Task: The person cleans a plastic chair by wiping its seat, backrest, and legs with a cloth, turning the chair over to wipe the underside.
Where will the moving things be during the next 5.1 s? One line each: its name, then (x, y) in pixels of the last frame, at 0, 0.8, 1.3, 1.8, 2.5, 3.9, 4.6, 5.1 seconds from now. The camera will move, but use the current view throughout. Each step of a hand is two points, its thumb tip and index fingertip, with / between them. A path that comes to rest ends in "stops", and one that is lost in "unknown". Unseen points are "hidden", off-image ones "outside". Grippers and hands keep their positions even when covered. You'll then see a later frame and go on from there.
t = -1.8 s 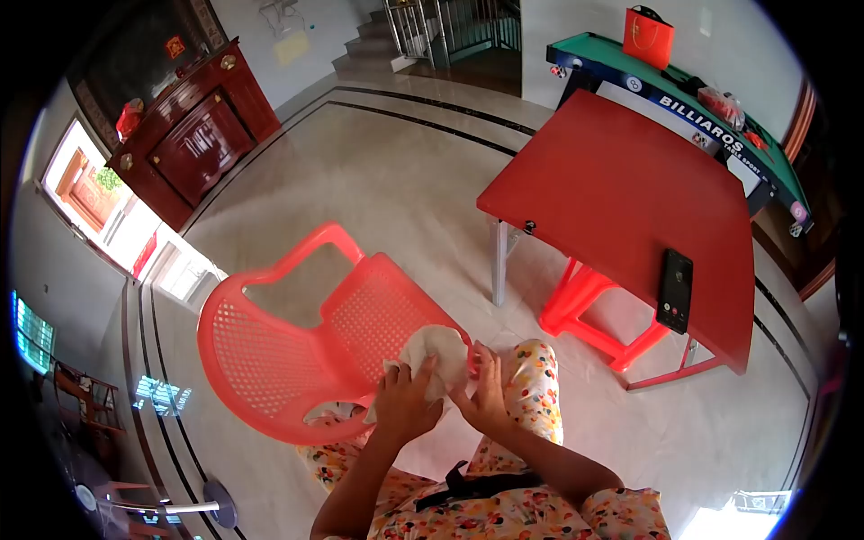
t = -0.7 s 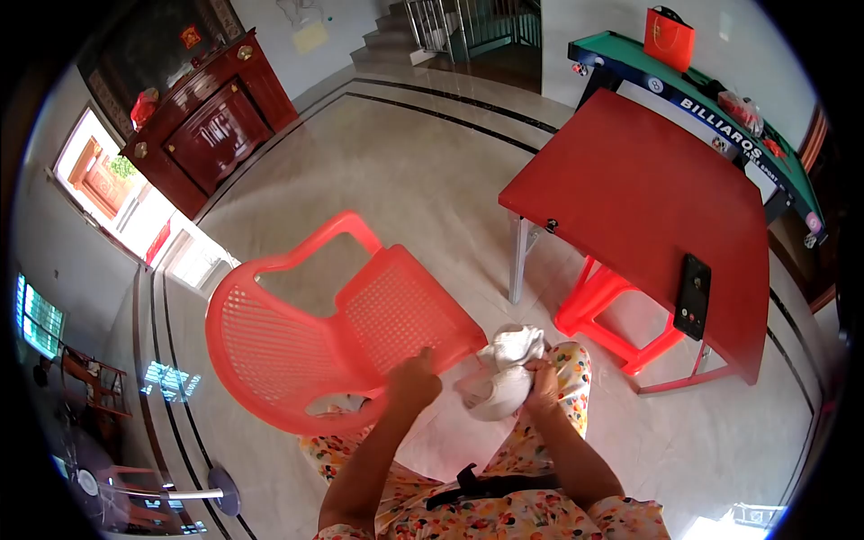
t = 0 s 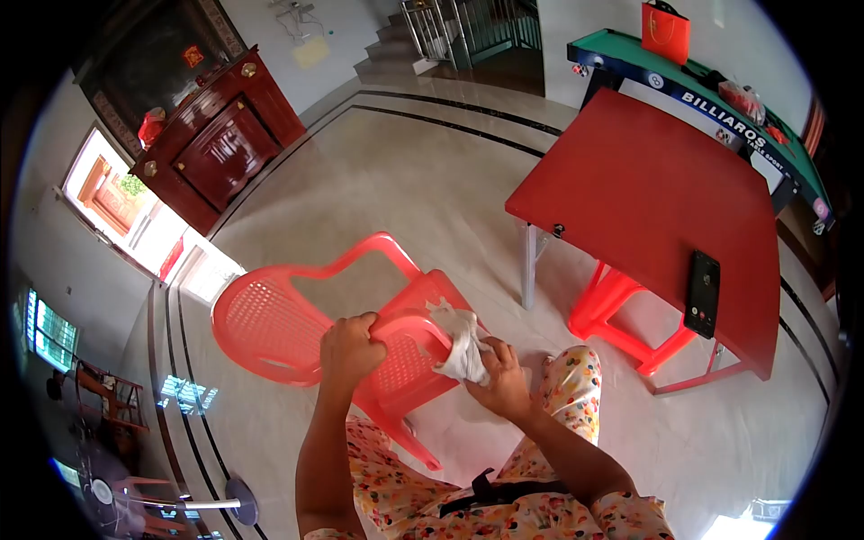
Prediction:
pink-red plastic armchair: (365, 348) (346, 358) (344, 363) (350, 371) (361, 390) (369, 379) (374, 385) (374, 399)
white cleaning cloth: (462, 344) (406, 310) (434, 320) (454, 403) (457, 392) (448, 362) (445, 410) (448, 376)
left hand: (371, 341)/(375, 328) (369, 298)/(368, 303) (383, 306)/(372, 306) (372, 296)/(356, 309) (360, 322)/(338, 310) (359, 301)/(353, 296) (374, 304)/(357, 302) (376, 380)/(339, 323)
right hand: (468, 382)/(475, 350) (394, 394)/(388, 372) (424, 380)/(423, 345) (438, 430)/(437, 395) (443, 424)/(448, 394) (445, 345)/(461, 321) (438, 412)/(442, 382) (430, 365)/(444, 333)

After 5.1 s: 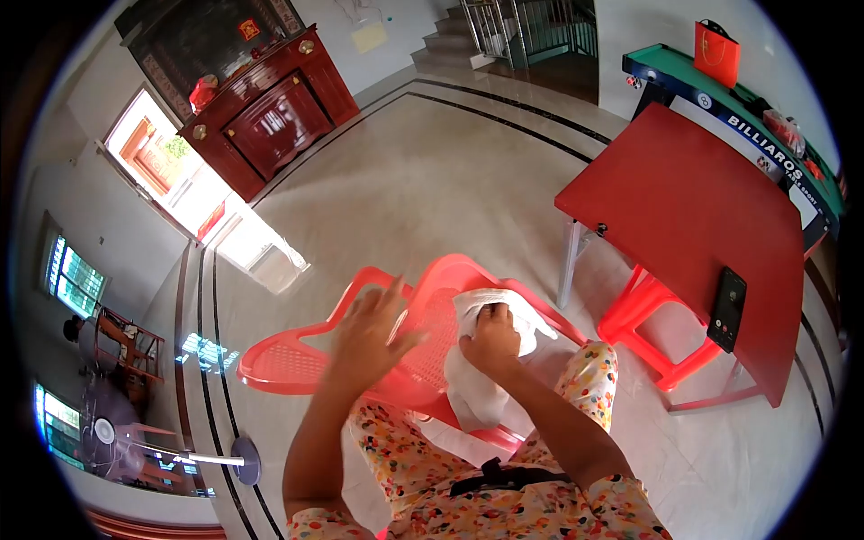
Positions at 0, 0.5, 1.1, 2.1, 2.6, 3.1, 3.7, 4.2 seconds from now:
pink-red plastic armchair: (409, 364) (398, 357) (378, 355) (406, 335) (411, 322) (442, 321) (468, 322) (476, 322)
white cleaning cloth: (483, 351) (483, 350) (497, 324) (504, 296) (499, 314) (530, 383) (643, 217) (648, 221)
left hand: (421, 338)/(394, 280) (303, 374)/(284, 377) (363, 304)/(325, 309) (445, 251)/(427, 248) (457, 230)/(436, 227) (453, 226)/(434, 220) (440, 234)/(425, 224) (440, 236)/(435, 211)
right hand: (468, 338)/(485, 310) (476, 329)/(490, 307) (474, 291)/(489, 268) (432, 345)/(446, 300) (463, 360)/(462, 335) (528, 376)/(516, 347) (638, 215)/(661, 205) (711, 332)/(721, 321)

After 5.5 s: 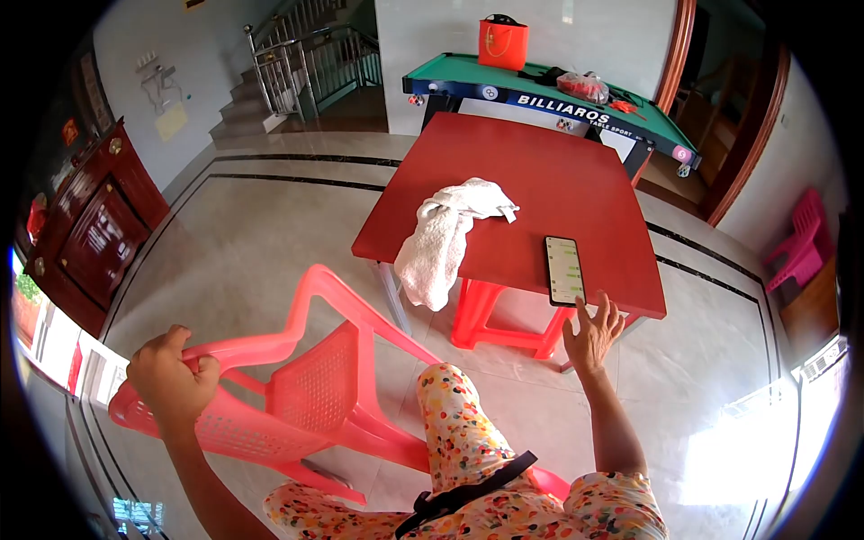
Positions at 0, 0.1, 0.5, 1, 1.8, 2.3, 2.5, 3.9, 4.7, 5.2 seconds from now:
pink-red plastic armchair: (290, 412) (291, 413) (290, 412) (277, 417) (253, 431) (243, 427) (238, 424) (242, 400) (239, 406) (239, 408)
white cleaning cloth: (445, 234) (445, 234) (445, 234) (445, 234) (432, 252) (346, 373) (346, 380) (445, 321) (442, 287) (428, 266)
black smartphone: (564, 271) (564, 271) (564, 271) (572, 255) stops
left hand: (194, 360)/(182, 335) (195, 359)/(182, 332) (195, 361)/(182, 335) (186, 367)/(174, 348) (179, 384)/(155, 395) (180, 367)/(153, 378) (177, 359)/(150, 369) (148, 325)/(127, 351) (135, 341)/(117, 367) (134, 347)/(116, 373)
right hand: (570, 323)/(582, 297) (571, 320)/(588, 292) (550, 305)/(586, 273) (541, 274)/(567, 249) (426, 239)/(438, 230) (349, 396)/(345, 359) (367, 440)/(342, 409) (473, 323)/(472, 287) (442, 308)/(455, 281) (432, 288)/(447, 266)

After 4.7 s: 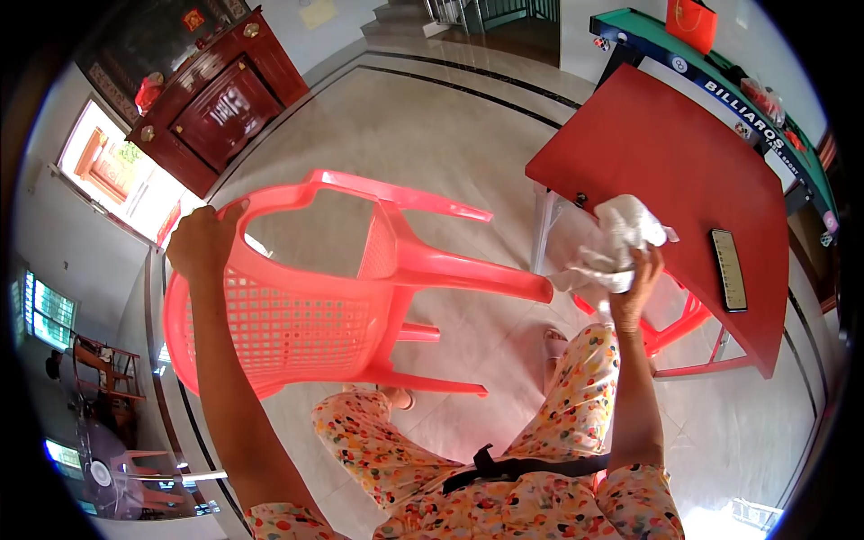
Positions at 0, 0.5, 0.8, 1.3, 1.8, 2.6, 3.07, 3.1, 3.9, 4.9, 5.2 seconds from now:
pink-red plastic armchair: (351, 300) (351, 303) (348, 299) (342, 291) (292, 283) (318, 302) (364, 305) (365, 304) (322, 287) (319, 283) (328, 282)
white cleaning cloth: (616, 246) (614, 219) (679, 262) (446, 340) (335, 278) (418, 295) (260, 278) (268, 269) (428, 338) (401, 300) (446, 321)
left hand: (245, 203)/(213, 228) (241, 209)/(210, 234) (244, 202)/(212, 224) (263, 190)/(234, 213) (258, 183)/(237, 200) (204, 317)/(219, 326) (224, 315)/(238, 327) (225, 315)/(239, 326) (207, 308)/(224, 314) (204, 317)/(219, 314) (202, 313)/(218, 316)
right hand: (606, 268)/(632, 245) (608, 244)/(634, 227) (713, 297)/(721, 268) (485, 308)/(473, 283) (321, 346)/(312, 299) (411, 325)/(411, 290) (272, 384)/(236, 328) (271, 372)/(230, 318) (419, 323)/(423, 280) (398, 328)/(383, 261) (430, 325)/(434, 269)

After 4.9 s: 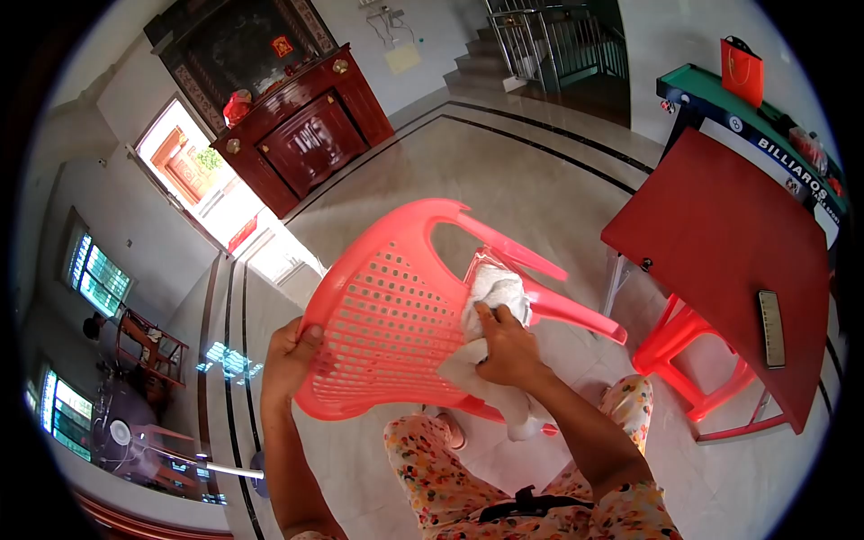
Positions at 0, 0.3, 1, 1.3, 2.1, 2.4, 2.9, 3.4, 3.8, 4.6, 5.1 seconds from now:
pink-red plastic armchair: (429, 313) (437, 313) (445, 315) (452, 315) (444, 309) (444, 315) (432, 315) (429, 315) (427, 314) (435, 315) (442, 311)
white cleaning cloth: (493, 337) (523, 362) (527, 393) (544, 390) (545, 385) (556, 416) (554, 422) (543, 434) (557, 430) (569, 369) (519, 405)
left hand: (320, 323)/(330, 323) (317, 319)/(328, 325) (322, 318)/(333, 319) (328, 313)/(337, 321) (322, 310)/(332, 315) (314, 313)/(325, 317) (307, 314)/(318, 321) (303, 315)/(314, 321) (304, 315)/(315, 323) (309, 308)/(318, 321) (314, 311)/(322, 319)
right hand: (484, 362)/(480, 304) (508, 365)/(517, 316) (553, 374)/(533, 352) (555, 380)/(536, 356) (554, 405)/(546, 383) (529, 428)/(527, 403) (529, 418)/(530, 395) (524, 414)/(527, 393) (539, 415)/(543, 395) (576, 348)/(565, 328) (574, 366)/(553, 361)

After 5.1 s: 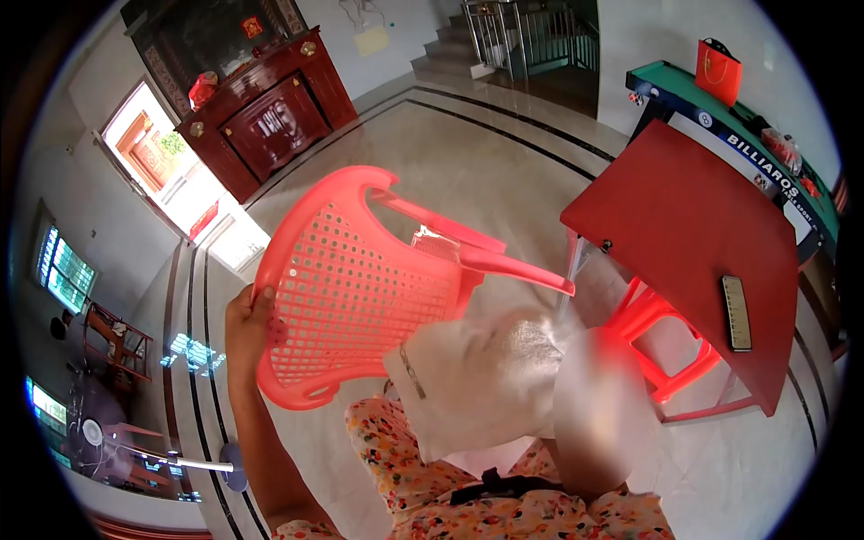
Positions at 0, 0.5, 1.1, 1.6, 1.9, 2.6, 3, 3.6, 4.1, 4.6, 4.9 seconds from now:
pink-red plastic armchair: (398, 286) (393, 289) (383, 270) (394, 314) (339, 331) (424, 250) (423, 251) (439, 248) (422, 303) (396, 311) (354, 332)
white cleaning cloth: (479, 382) (522, 373) (441, 340) (460, 265) (427, 286) (451, 309) (459, 316) (433, 320) (459, 360) (474, 335) (419, 280)
left hand: (269, 286)/(277, 296) (278, 284)/(284, 297) (311, 279)/(303, 304) (330, 293)/(315, 317) (273, 270)/(338, 288) (353, 310)/(358, 318) (359, 308)/(355, 334) (353, 294)/(352, 321) (320, 298)/(322, 322) (303, 318)/(305, 342) (303, 325)/(305, 347)
right hand: (534, 342)/(513, 337) (524, 356)/(505, 355) (481, 316)/(461, 314) (439, 241)/(438, 217) (401, 330)/(406, 308) (400, 322)/(408, 303) (427, 315)/(436, 299) (412, 309)/(427, 286) (462, 347)/(468, 333) (458, 337)/(465, 311) (390, 290)/(397, 255)

